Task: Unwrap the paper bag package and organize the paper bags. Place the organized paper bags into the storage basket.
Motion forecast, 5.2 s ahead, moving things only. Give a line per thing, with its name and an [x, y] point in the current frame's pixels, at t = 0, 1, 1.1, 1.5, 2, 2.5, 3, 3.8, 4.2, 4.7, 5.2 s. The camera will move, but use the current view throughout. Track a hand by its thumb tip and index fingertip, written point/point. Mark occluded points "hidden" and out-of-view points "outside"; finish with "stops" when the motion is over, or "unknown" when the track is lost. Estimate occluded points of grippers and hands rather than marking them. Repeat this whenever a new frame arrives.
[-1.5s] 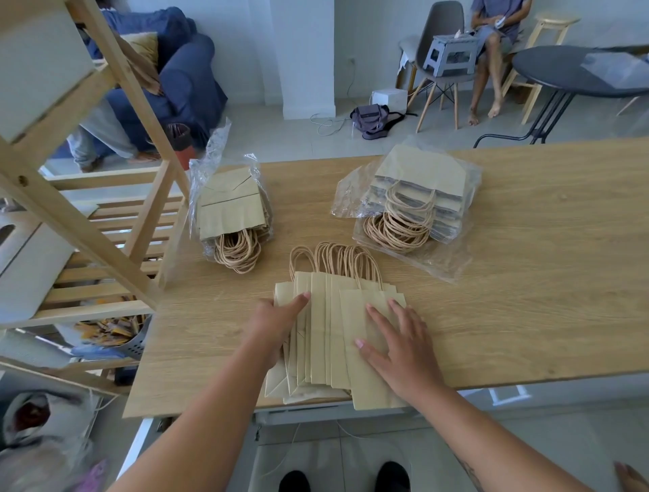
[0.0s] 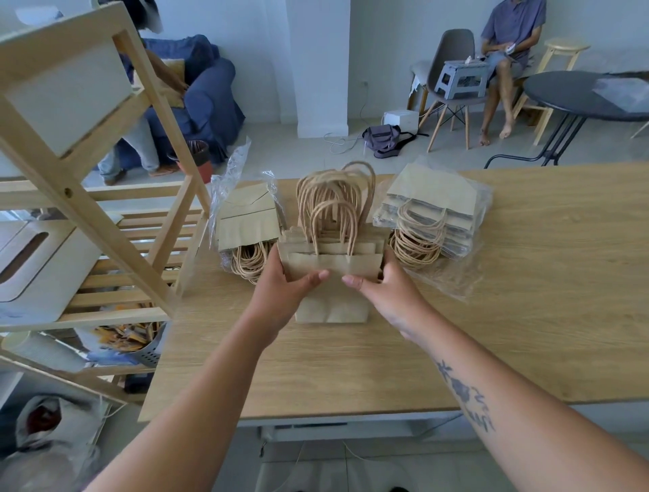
stack of small brown paper bags: [332, 272] [329, 279] [331, 278] [336, 275] [339, 274] [349, 280] [356, 278] outside outside outside outside
left hand: [328, 277]/[307, 249] [326, 283]/[288, 223] [327, 282]/[292, 219] [334, 270]/[318, 239] [332, 275]/[321, 237] [340, 274]/[334, 228] [336, 223]/[340, 207] outside outside outside outside
right hand: [341, 278]/[359, 251] [341, 280]/[343, 247] [342, 278]/[344, 244] [346, 276]/[357, 236] [348, 280]/[360, 235] [351, 291]/[354, 247] [351, 282]/[352, 258] outside outside outside outside

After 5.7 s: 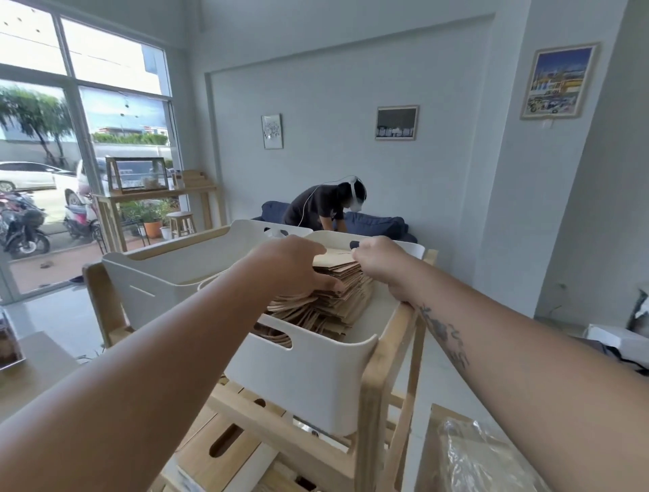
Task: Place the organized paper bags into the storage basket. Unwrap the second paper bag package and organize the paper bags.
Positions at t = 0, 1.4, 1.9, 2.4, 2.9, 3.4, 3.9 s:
left hand: [343, 283]/[324, 248] outside outside outside outside outside outside
right hand: [358, 255]/[354, 264] outside outside outside outside outside outside

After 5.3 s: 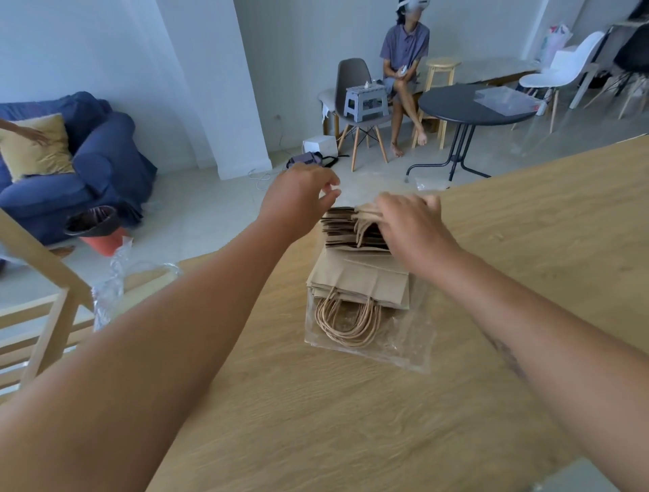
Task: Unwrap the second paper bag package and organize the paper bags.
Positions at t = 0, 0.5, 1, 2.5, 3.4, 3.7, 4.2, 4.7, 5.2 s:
stack of large brown paper bags: [357, 228] [397, 308] [369, 352] [267, 415] outside outside [323, 489] [339, 465] [336, 473]
plastic package of large paper bags: [363, 289] [312, 290] [358, 284] stops
left hand: [335, 187]/[334, 181] [308, 269]/[312, 263] [267, 369]/[262, 345] [229, 463]/[199, 428] [200, 491]/[173, 463] outside/[234, 453] outside/[259, 439] [255, 475]/[238, 426] [178, 476]/[189, 491]
right hand: [380, 215]/[379, 221] [388, 208]/[402, 216] [338, 287]/[350, 290] [283, 462]/[294, 375] outside/[259, 457] outside/[313, 441] outside/[321, 440] [375, 464]/[372, 407] outside/[290, 451]

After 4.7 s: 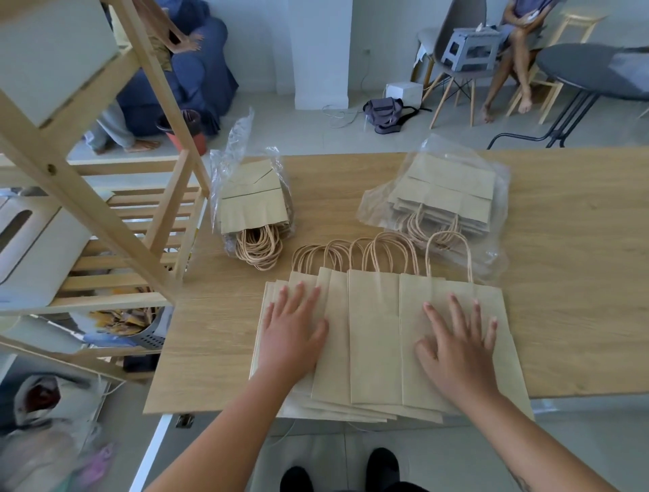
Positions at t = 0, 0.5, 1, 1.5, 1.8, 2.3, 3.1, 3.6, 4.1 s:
stack of large brown paper bags: [380, 343] [378, 344] [353, 339] [364, 339] [368, 337] [371, 339] [363, 340] [359, 352] [351, 359]
left hand: [324, 315]/[315, 281] [265, 301]/[272, 311] [242, 297]/[221, 288] [331, 334]/[306, 290] [330, 334]/[306, 290] [332, 333]/[307, 291] [266, 314]/[222, 300] [287, 289]/[256, 305] [303, 296]/[290, 308]
right hand: [421, 338]/[424, 304] [350, 349]/[351, 311] [325, 342]/[327, 303] [370, 335]/[378, 299] [384, 322]/[405, 289] [388, 322]/[401, 290] [416, 309]/[432, 276] [385, 307]/[404, 280] [372, 323]/[404, 293]

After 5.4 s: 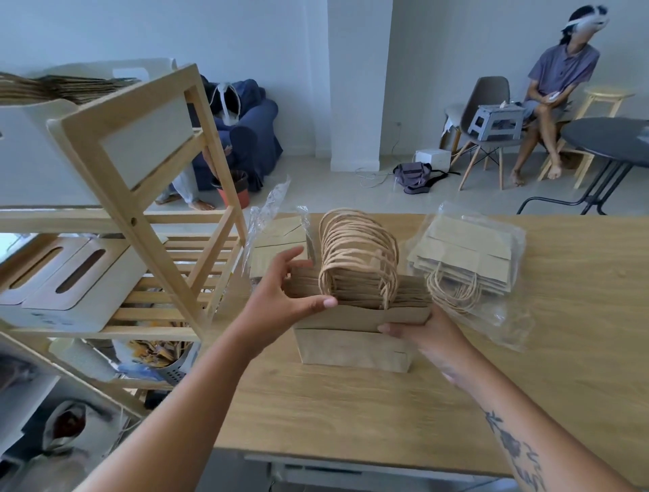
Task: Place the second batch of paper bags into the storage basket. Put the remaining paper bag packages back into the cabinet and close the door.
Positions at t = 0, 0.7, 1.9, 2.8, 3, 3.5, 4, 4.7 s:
stack of large brown paper bags: [357, 317] [383, 214] outside outside outside outside outside hidden
left hand: [341, 304]/[308, 248] [331, 154]/[335, 144] outside outside outside outside [32, 94]/[40, 99] [223, 245]/[227, 240]
right hand: [380, 330]/[382, 304] [392, 226]/[396, 213] outside outside/[13, 136] outside outside [179, 99]/[180, 88] [286, 215]/[307, 210]

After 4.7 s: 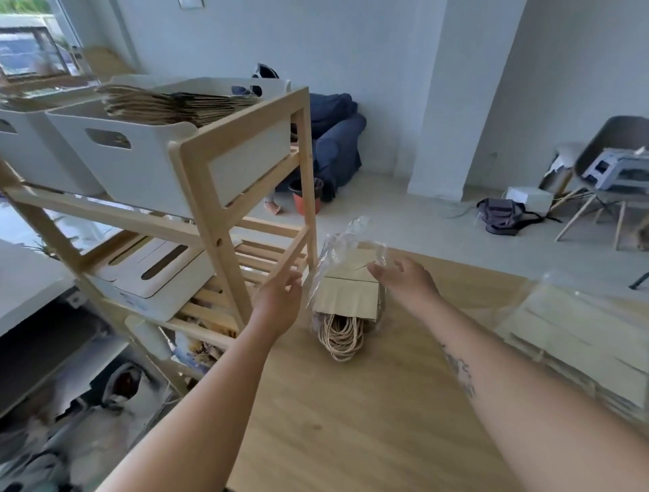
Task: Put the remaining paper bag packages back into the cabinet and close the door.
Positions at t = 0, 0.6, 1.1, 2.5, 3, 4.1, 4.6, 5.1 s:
plastic package of small paper bags: [348, 289] [352, 295] [354, 291] outside outside [300, 473] outside outside
left hand: [295, 277]/[300, 271] [322, 279]/[317, 272] [340, 284]/[327, 270] outside outside outside/[303, 474] outside/[298, 478] outside
right hand: [368, 262]/[390, 257] [360, 286]/[374, 284] [365, 272]/[375, 285] outside outside [325, 433]/[339, 423] [327, 477]/[343, 455] outside

